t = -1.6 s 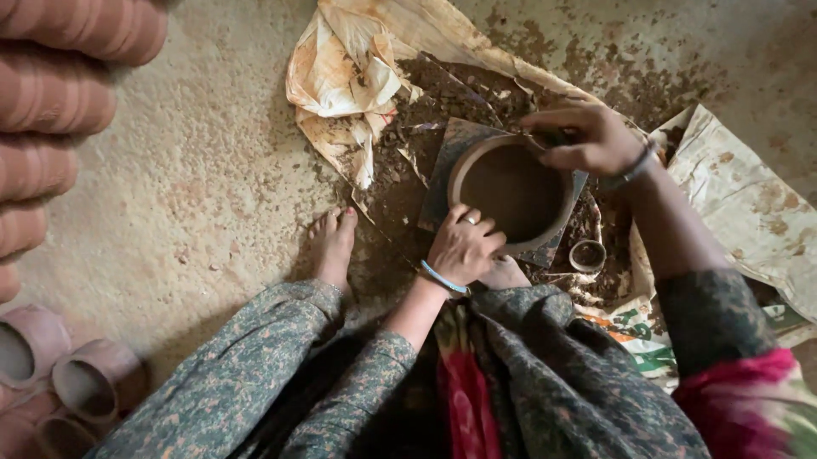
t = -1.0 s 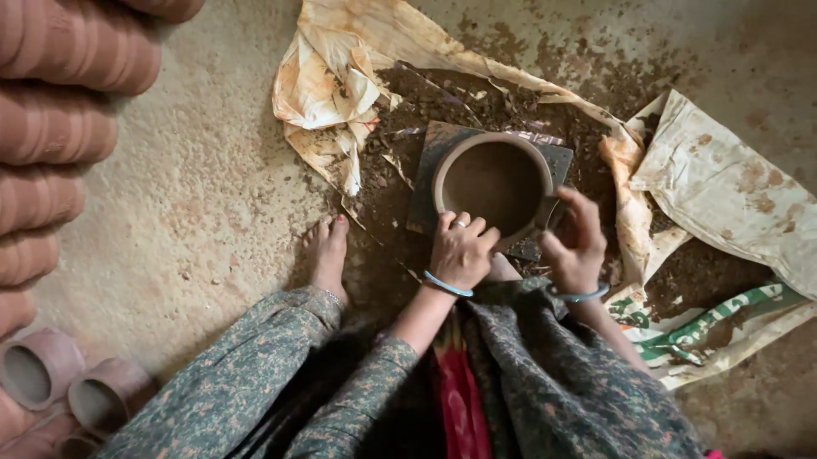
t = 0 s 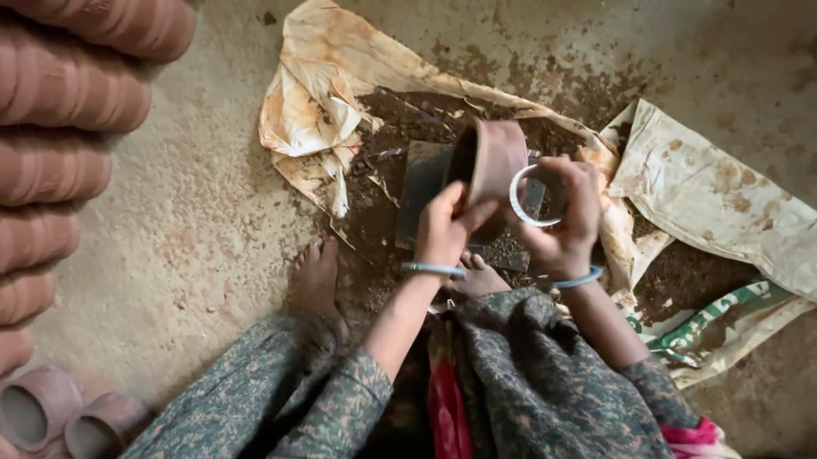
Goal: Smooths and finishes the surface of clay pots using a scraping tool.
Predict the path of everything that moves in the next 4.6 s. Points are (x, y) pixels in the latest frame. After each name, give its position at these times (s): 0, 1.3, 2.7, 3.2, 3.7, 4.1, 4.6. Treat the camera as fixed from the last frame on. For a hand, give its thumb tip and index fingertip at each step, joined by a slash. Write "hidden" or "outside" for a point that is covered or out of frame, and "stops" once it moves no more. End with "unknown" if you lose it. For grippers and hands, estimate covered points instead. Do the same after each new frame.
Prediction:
shallow clay pot: (489, 172) (484, 232) (479, 206) (482, 183) (504, 238) (483, 212) (467, 211)
metal ring scraper: (537, 195) (489, 168) (496, 174) (521, 245) (550, 166) (524, 242) (532, 249)
left hand: (495, 205)/(482, 200) (506, 268)/(502, 244) (510, 250)/(502, 235) (496, 223)/(494, 212) (489, 236)/(476, 255) (501, 275)/(508, 236) (494, 270)/(488, 245)
right hand: (516, 207)/(548, 163) (476, 186)/(487, 159) (479, 195)/(497, 143) (508, 257)/(517, 205) (557, 179)/(539, 158) (497, 263)/(521, 200) (523, 281)/(528, 207)

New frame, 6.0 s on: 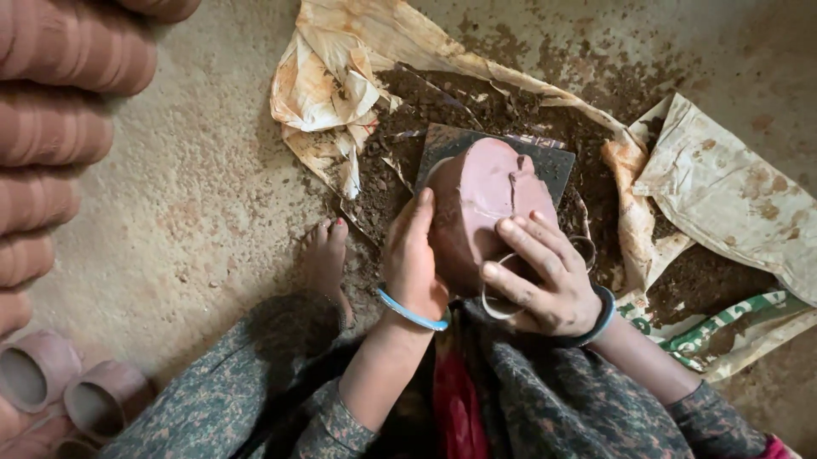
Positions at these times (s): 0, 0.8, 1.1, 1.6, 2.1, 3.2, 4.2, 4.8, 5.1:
shallow clay pot: (488, 210) (461, 208) (466, 200) (476, 216) (472, 214) (499, 239) (493, 215) (490, 210) (493, 207)
metal ring scraper: (511, 287) (488, 282) (502, 250) (545, 261) (533, 235) (553, 162) (530, 180) (511, 272) (513, 252)
left hand: (424, 192)/(449, 175) (422, 194)/(432, 188) (459, 211)/(468, 226) (459, 217)/(464, 246) (473, 229)/(470, 258) (497, 260)/(471, 282) (479, 208)/(485, 209) (467, 193)/(477, 203) (472, 194)/(487, 199)
right hand: (489, 299)/(487, 259) (479, 292)/(468, 264) (483, 257)/(490, 197) (516, 273)/(546, 212) (498, 256)/(531, 191) (533, 163)/(516, 158) (506, 195)/(531, 140) (494, 280)/(508, 232) (497, 263)/(515, 212)

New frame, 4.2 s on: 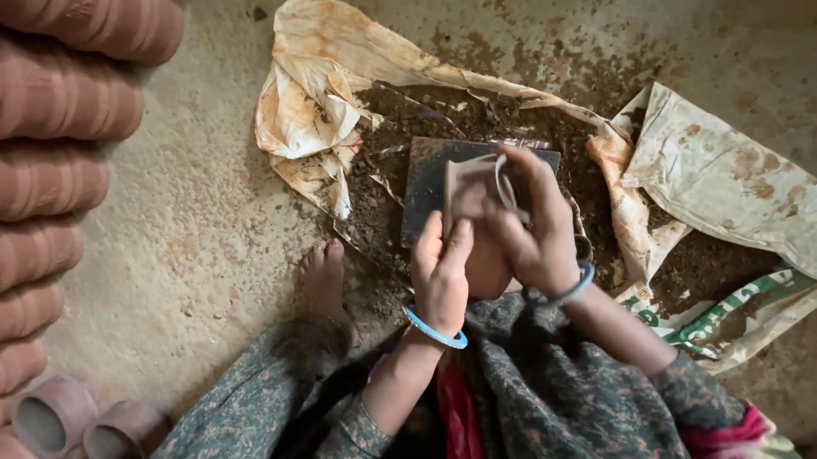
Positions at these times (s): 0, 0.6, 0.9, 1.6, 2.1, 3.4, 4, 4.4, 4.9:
shallow clay pot: (480, 224) (478, 219) (481, 215) (473, 206) (474, 207) (461, 198) (470, 202) (472, 204) (468, 210)
metal ring scraper: (512, 187) (503, 279) (503, 259) (485, 227) (484, 226) (487, 215) (514, 231) (488, 226) (472, 231)
left hand: (464, 219)/(472, 219) (453, 204)/(464, 213) (458, 204)/(474, 208) (437, 202)/(473, 215) (456, 206)/(469, 226) (425, 167)/(443, 189) (434, 173)/(456, 183) (441, 174)/(463, 189) (431, 194)/(457, 210)
right hand: (490, 204)/(508, 148) (489, 288)/(495, 240) (490, 270)/(500, 219) (471, 254)/(478, 190) (469, 254)/(476, 192) (481, 244)/(480, 178) (497, 253)/(508, 193) (479, 251)/(479, 188) (466, 243)/(474, 195)

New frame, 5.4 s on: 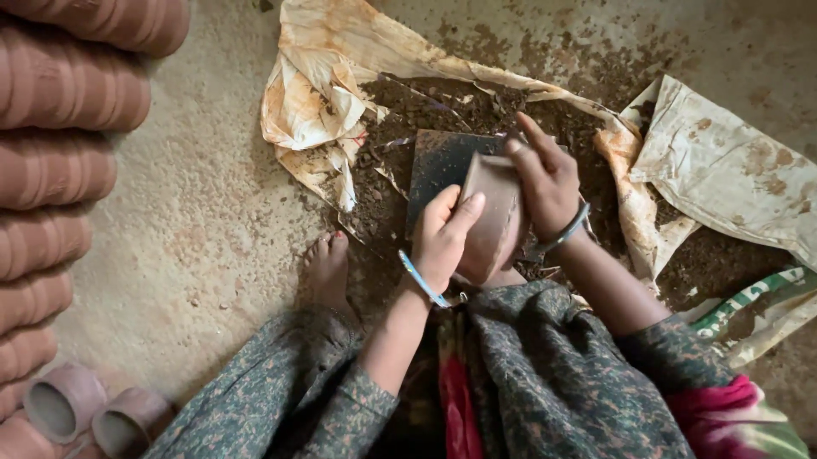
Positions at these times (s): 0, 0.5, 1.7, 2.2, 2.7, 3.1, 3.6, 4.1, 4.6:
shallow clay pot: (489, 217) (476, 201) (473, 214) (471, 182) (468, 187) (472, 212) (473, 179) stops
metal ring scraper: (482, 205) (495, 185) (486, 144) (510, 265) (485, 191) (481, 153) (501, 255) (500, 164) (497, 244)
left hand: (476, 196)/(478, 215) (461, 182)/(456, 209) (450, 194)/(452, 213) (447, 149)/(456, 160) (449, 160)/(461, 168) (451, 197)/(451, 212) (448, 147)/(454, 161) (447, 146)/(456, 163) (447, 139)/(456, 154)
right hand: (516, 146)/(520, 117) (488, 203)/(503, 149) (478, 164)/(483, 125) (490, 264)/(491, 226) (470, 225)/(478, 153) (492, 152)/(491, 130) (487, 262)/(492, 221) (479, 193)/(501, 133) (478, 251)/(491, 206)

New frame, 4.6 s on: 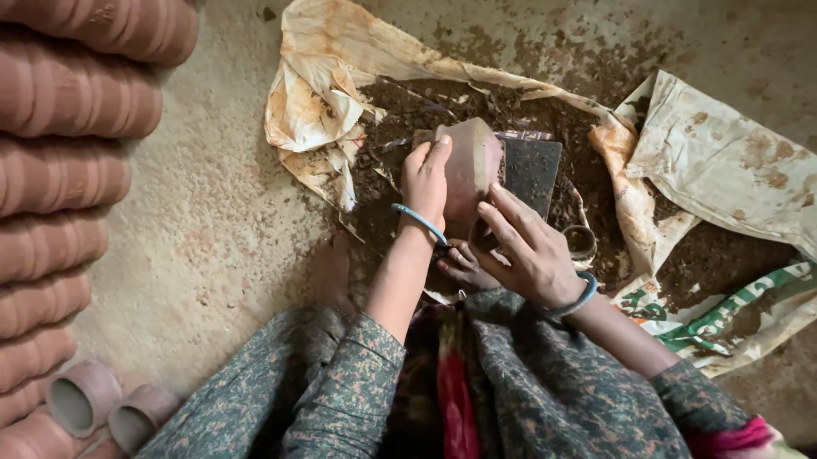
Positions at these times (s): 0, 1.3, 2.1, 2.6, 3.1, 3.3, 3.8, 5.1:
shallow clay pot: (467, 176) (468, 208) (489, 202) (490, 208) (491, 204) (490, 204) (472, 197) (486, 204)
metal ring scraper: (489, 238) (499, 198) (515, 206) (525, 176) (522, 160) (508, 158) (542, 207) (493, 206)
left hand: (443, 138)/(452, 152) (454, 184)/(460, 198) (469, 178)/(475, 201) (490, 191)/(497, 204) (486, 187)/(492, 205) (477, 185)/(487, 195) (450, 161)/(452, 186) (453, 184)/(463, 214)
right hand: (471, 245)/(481, 201) (485, 223)/(504, 165) (497, 219)/(513, 169) (509, 195)/(518, 149) (508, 181)/(513, 139) (501, 183)/(500, 137) (534, 223)/(555, 164) (472, 224)/(485, 171)

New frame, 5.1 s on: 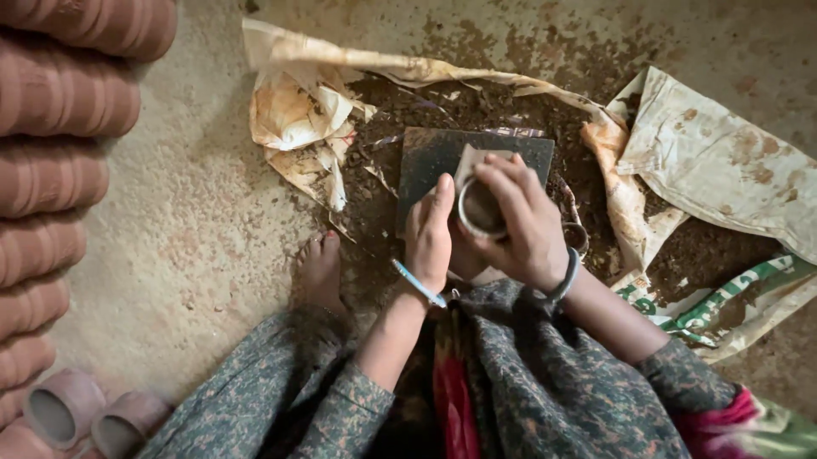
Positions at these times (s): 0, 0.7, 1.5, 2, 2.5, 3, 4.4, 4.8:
shallow clay pot: (477, 204) (503, 206) (473, 193) (478, 192) (476, 190) (471, 193) (458, 200) (464, 200)
metal ring scraper: (485, 207) (562, 141) (495, 208) (549, 214) (498, 209) (506, 218) (527, 218) (492, 254)
left hand: (444, 184)/(454, 214) (504, 213)/(488, 216) (498, 242)/(489, 195) (496, 242)/(488, 191) (492, 248)/(483, 200) (471, 214)/(469, 193) (437, 203)/(438, 177) (412, 191)/(443, 177)
right hand: (464, 225)/(476, 172) (560, 145)/(555, 125) (485, 232)/(492, 172) (540, 248)/(544, 186) (491, 239)/(491, 175) (496, 243)/(496, 183) (499, 248)/(509, 189) (466, 261)/(477, 216)

